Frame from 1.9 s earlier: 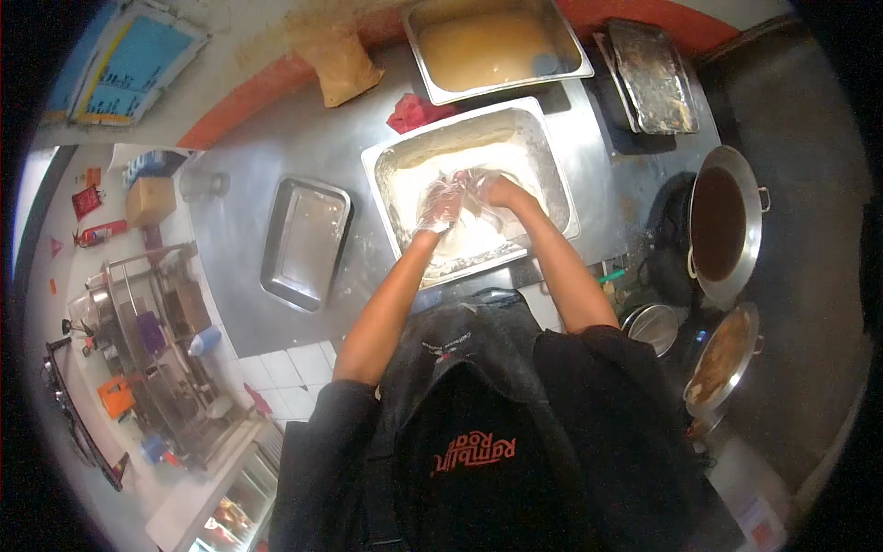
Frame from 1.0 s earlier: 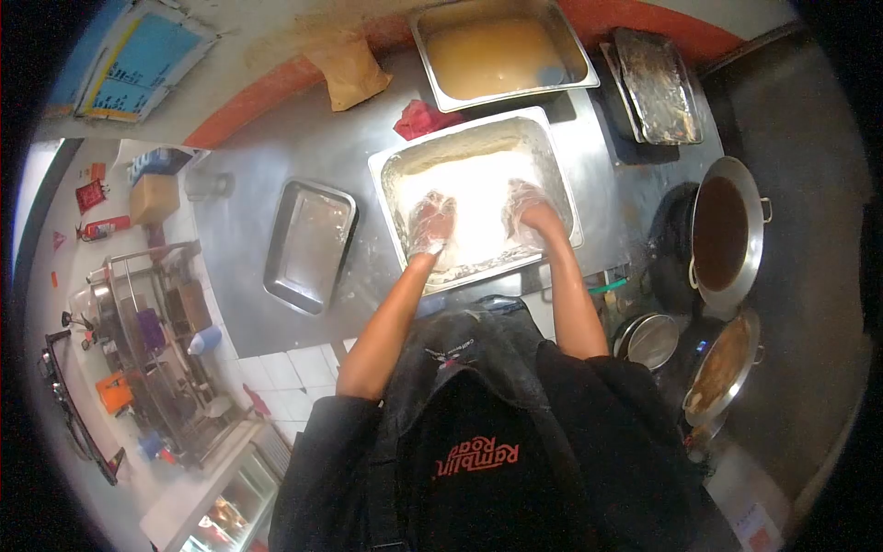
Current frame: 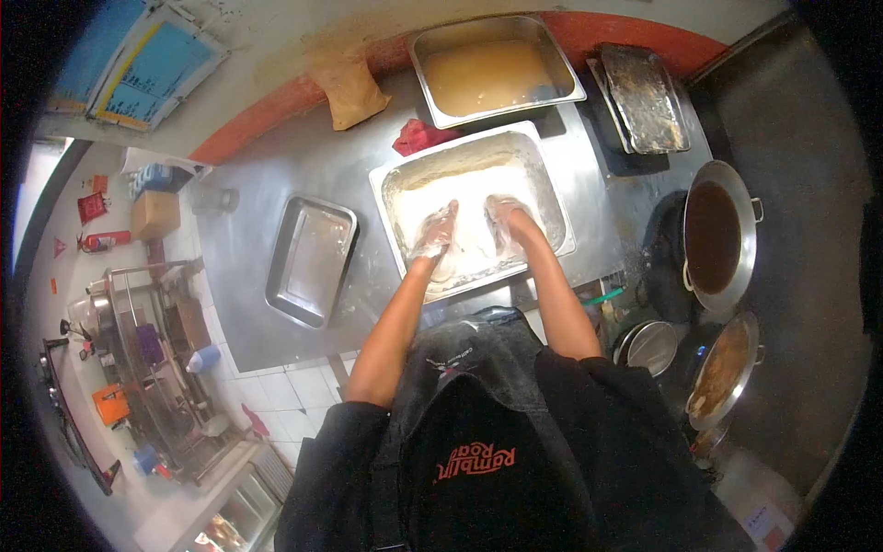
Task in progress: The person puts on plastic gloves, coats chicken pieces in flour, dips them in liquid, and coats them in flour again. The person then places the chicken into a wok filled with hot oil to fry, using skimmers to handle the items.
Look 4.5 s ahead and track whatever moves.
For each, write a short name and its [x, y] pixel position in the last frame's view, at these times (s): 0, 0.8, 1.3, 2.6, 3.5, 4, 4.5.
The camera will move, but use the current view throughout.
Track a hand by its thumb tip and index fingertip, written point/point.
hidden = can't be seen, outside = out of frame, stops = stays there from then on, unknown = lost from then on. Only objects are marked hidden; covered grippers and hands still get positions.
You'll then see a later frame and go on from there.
large mesh skimmer with thick steel handle: hidden hidden hidden [653, 469] [653, 469] [653, 469] [659, 491]
left hand: [459, 210]/[455, 210] [453, 235]/[425, 229] [446, 228]/[439, 220] [477, 221]/[492, 207] [557, 459]/[559, 454] [601, 503]/[598, 494] [639, 490]/[635, 485]
right hand: [484, 206]/[485, 209] [505, 232]/[508, 233] [503, 226]/[501, 224] [627, 467]/[637, 426] [664, 511]/[664, 507] [650, 508]/[648, 508] [633, 532]/[630, 534]

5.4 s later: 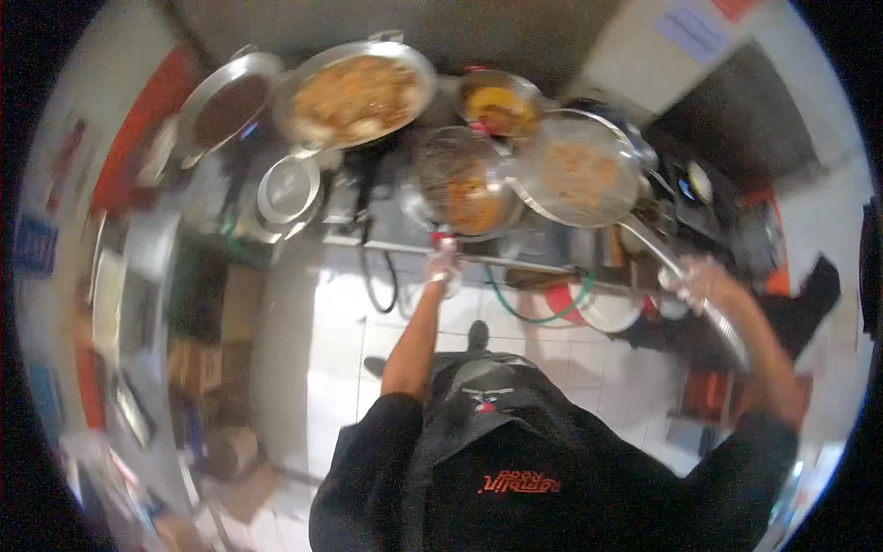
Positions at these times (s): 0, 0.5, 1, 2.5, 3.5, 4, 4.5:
large mesh skimmer with thick steel handle: [585, 177] [480, 188] [459, 172] [198, 88] [169, 122] [164, 125] [156, 113]
small mesh skimmer with thin handle: [288, 190] [288, 190] [288, 190] [288, 190] [288, 190] [288, 190] [258, 109]
left hand: [451, 243]/[458, 255] [310, 380]/[314, 378] [302, 445]/[307, 443] [234, 430]/[245, 430] [134, 247]/[139, 252] [124, 253]/[135, 253] [114, 229]/[121, 233]
right hand: [667, 288]/[671, 275] [506, 283]/[519, 256] [498, 289]/[496, 253] [180, 147]/[186, 147] [154, 216]/[172, 216] [235, 265]/[240, 259] [189, 205]/[203, 194]

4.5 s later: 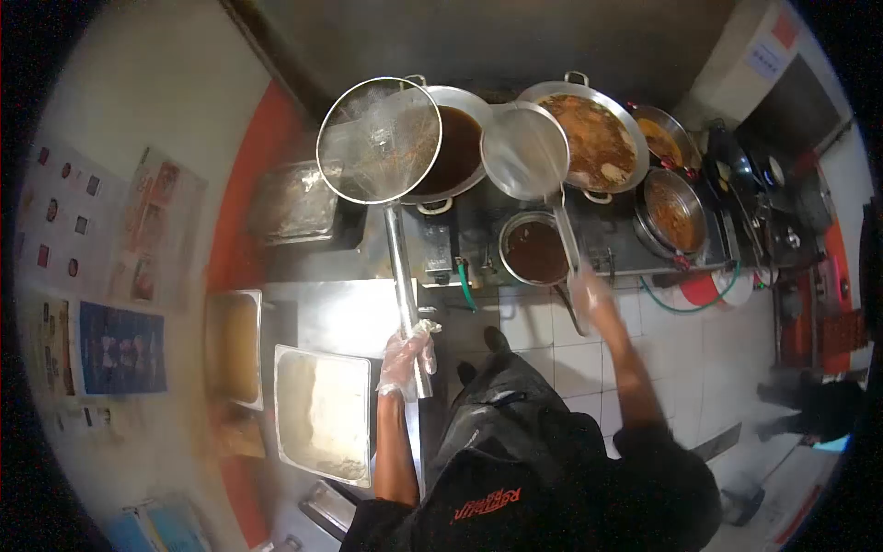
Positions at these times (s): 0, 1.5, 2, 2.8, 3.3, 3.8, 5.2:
large mesh skimmer with thick steel handle: [382, 152] [344, 117] [351, 120] [387, 135] [380, 127] [352, 118] [386, 139]
small mesh skimmer with thin handle: [527, 155] [407, 164] [418, 150] [546, 243] [547, 145] [461, 120] [500, 171]
left hand: [426, 329]/[433, 330] [401, 281]/[407, 282] [404, 289]/[410, 288] [409, 291]/[415, 290] [403, 283]/[410, 284] [401, 278]/[405, 277] [413, 265]/[418, 274]
right hand: [570, 276]/[575, 261] [474, 192]/[474, 190] [485, 183]/[480, 181] [590, 337]/[590, 314] [570, 265]/[575, 252] [510, 163]/[511, 161] [544, 270]/[539, 257]

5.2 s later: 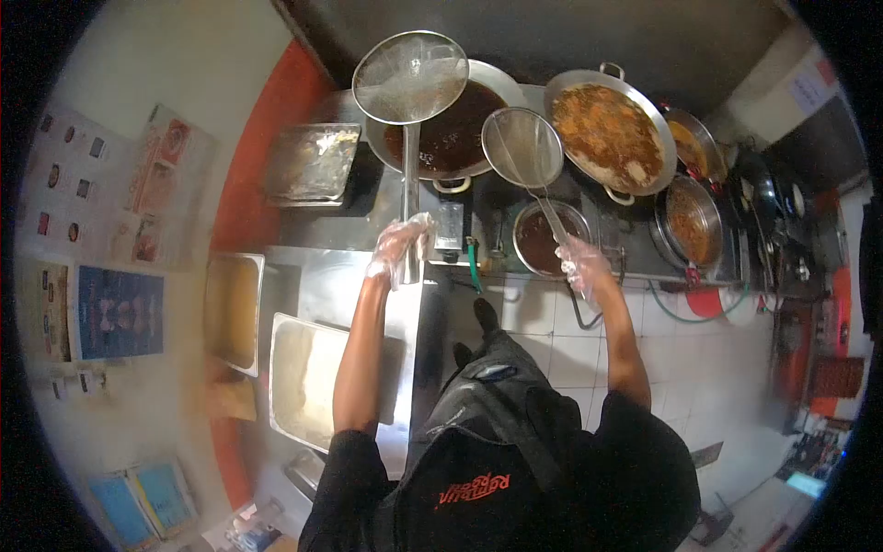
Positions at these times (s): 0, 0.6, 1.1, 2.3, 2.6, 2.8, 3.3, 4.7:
large mesh skimmer with thick steel handle: [411, 88] [462, 127] [481, 120] [394, 47] [393, 41] [395, 38] [404, 51] [395, 71]
small mesh skimmer with thin handle: [523, 150] [583, 224] [588, 230] [443, 110] [433, 121] [433, 126] [454, 126] [549, 122]
left hand: [423, 224]/[427, 235] [476, 215]/[480, 218] [490, 206]/[492, 215] [398, 201]/[405, 207] [393, 192]/[400, 202] [389, 190]/[399, 195] [392, 192]/[395, 193] [397, 180]/[403, 186]
right hand: [562, 250]/[557, 237] [587, 327]/[595, 313] [608, 338]/[613, 321] [504, 147]/[507, 146] [511, 158]/[511, 155] [511, 161]/[503, 155] [534, 185]/[528, 180] [572, 251]/[582, 230]

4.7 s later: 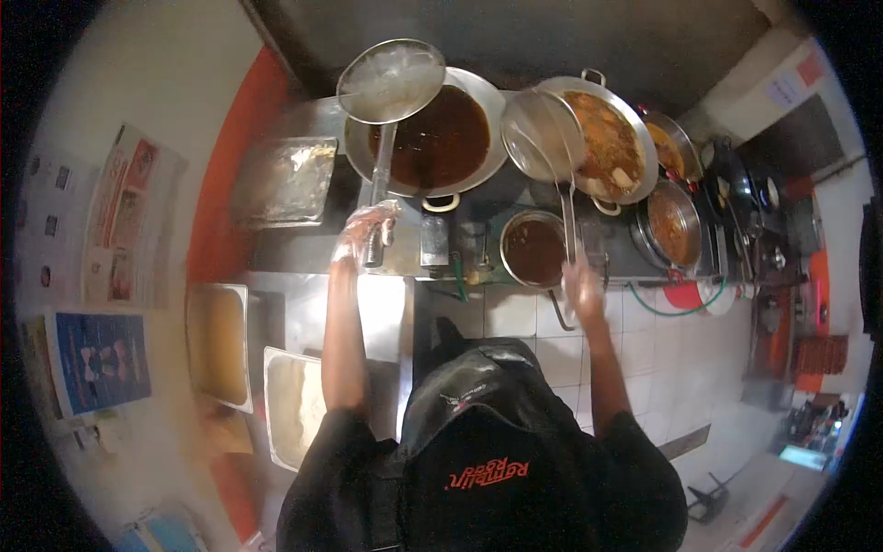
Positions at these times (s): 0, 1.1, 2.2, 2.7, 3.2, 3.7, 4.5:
large mesh skimmer with thick steel handle: [390, 91] [382, 92] [413, 113] [423, 122] [430, 128] stops
small mesh skimmer with thin handle: [544, 139] [417, 149] [571, 245] [549, 248] [540, 238] stops
left hand: [390, 210]/[397, 214] [381, 219]/[388, 221] [407, 223]/[414, 220] [419, 224]/[430, 232] [440, 220]/[439, 223] [441, 411]/[436, 402] [403, 534]/[396, 528]
right hand: [569, 271]/[577, 249] [480, 199]/[482, 199] [576, 353]/[583, 338] [552, 347]/[561, 331] [553, 324]/[553, 318] [603, 294]/[600, 279] [340, 449]/[312, 427]

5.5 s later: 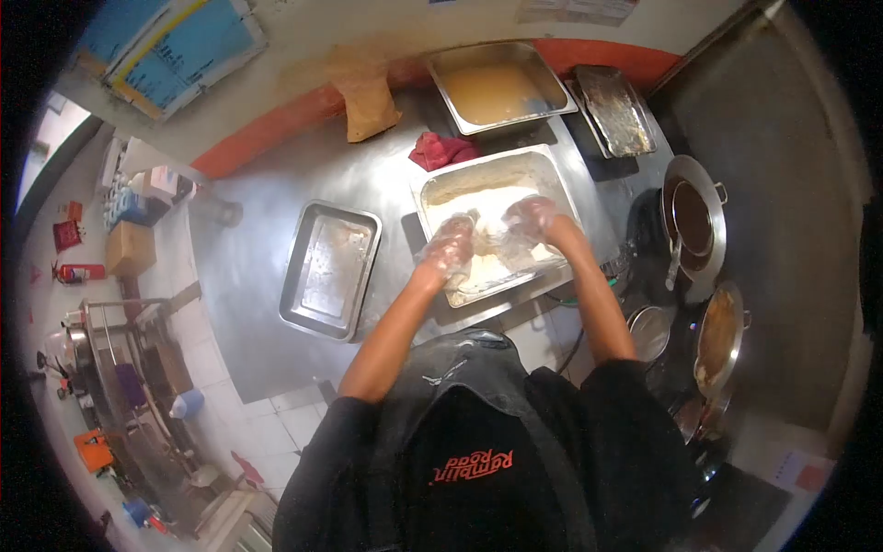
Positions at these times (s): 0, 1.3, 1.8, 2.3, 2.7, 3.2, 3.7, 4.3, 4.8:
flour-coated chicken piece: hidden [615, 207] [719, 217] [699, 220] hidden hidden hidden hidden hidden
left hand: [470, 238]/[473, 226] [497, 256]/[489, 237] [565, 253]/[544, 240] [579, 281]/[559, 270] [599, 239]/[583, 228] [521, 202]/[512, 195] [503, 195]/[502, 202] [484, 188]/[488, 197] [490, 208]/[482, 203]
right hand: [514, 233]/[509, 217] [631, 197]/[629, 186] [727, 217]/[728, 213] [716, 199]/[716, 201] [742, 145]/[739, 137] [526, 220]/[528, 212] [513, 239]/[516, 214] [522, 243]/[519, 227] [548, 277]/[555, 275]

